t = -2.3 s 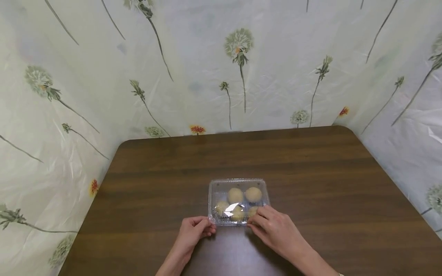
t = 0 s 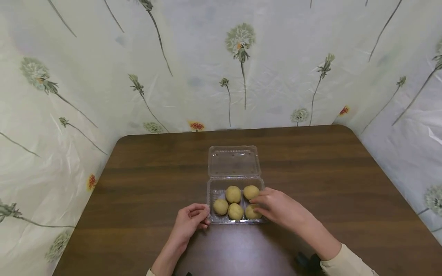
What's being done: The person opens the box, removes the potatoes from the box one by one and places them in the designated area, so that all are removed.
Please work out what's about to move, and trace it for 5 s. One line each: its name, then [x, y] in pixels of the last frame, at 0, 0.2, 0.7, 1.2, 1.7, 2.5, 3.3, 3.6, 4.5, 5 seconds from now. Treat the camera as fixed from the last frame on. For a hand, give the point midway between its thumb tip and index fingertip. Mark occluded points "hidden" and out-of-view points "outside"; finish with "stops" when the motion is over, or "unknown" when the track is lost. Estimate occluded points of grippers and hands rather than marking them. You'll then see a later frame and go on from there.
small yellow potato: [253, 212] [253, 212] [252, 212] [250, 211] [250, 211] [248, 210] [251, 208] [252, 207] [258, 203] [263, 198]
right hand: [260, 205] [261, 205] [260, 211] [253, 207] [253, 207] [252, 205] [258, 201] [260, 201] [265, 197] [269, 192]

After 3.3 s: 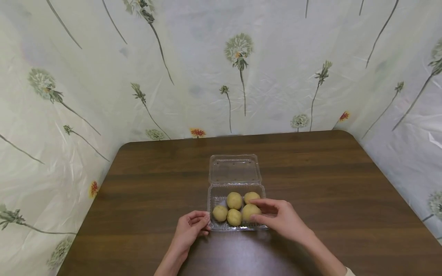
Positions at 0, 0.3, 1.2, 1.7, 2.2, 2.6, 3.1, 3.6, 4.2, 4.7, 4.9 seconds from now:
small yellow potato: [251, 213] [252, 213] [257, 208] [262, 204] [264, 200] [267, 198] [269, 196] [272, 194] [273, 193] stops
right hand: [258, 207] [260, 207] [265, 202] [269, 197] [271, 194] [274, 191] [278, 189] [280, 188] [282, 187] stops

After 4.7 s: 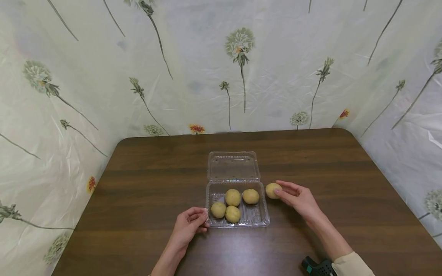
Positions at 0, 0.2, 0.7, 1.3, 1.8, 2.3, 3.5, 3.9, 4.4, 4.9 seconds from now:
small yellow potato: [274, 191] [274, 190] [274, 189] [273, 186] [271, 183] [270, 181] stops
right hand: [282, 185] [282, 183] [282, 182] [281, 179] [279, 177] [277, 174] [279, 172] [284, 173] [286, 180] [283, 187]

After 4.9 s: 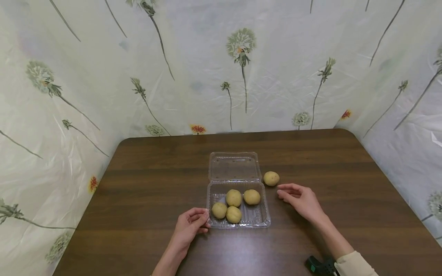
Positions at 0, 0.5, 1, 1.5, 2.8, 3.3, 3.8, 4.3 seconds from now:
right hand: [285, 188] [281, 190] [277, 191] [273, 190] [259, 191] [257, 196] stops

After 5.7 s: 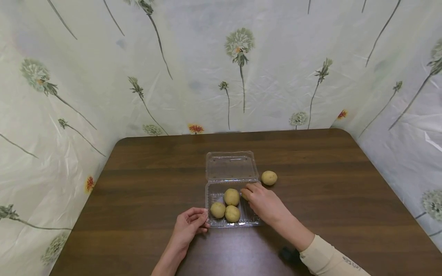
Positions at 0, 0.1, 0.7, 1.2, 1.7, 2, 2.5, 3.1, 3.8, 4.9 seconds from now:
small yellow potato: [247, 194] [247, 194] [246, 196] [246, 196] [247, 199] [247, 199] [249, 202] [253, 200] [264, 197] [272, 193]
right hand: [254, 193] [254, 193] [252, 196] [253, 194] [253, 197] [254, 198] [257, 198] [262, 197] [274, 192] [280, 188]

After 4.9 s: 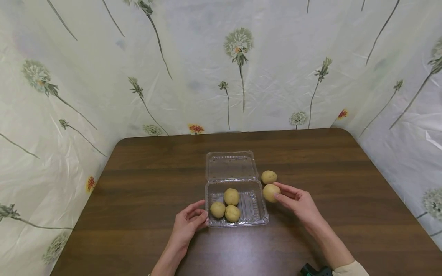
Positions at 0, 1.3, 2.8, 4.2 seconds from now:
small yellow potato: [271, 193] [277, 192] [283, 183] [285, 179]
right hand: [280, 188] [286, 186] [291, 177] [294, 171]

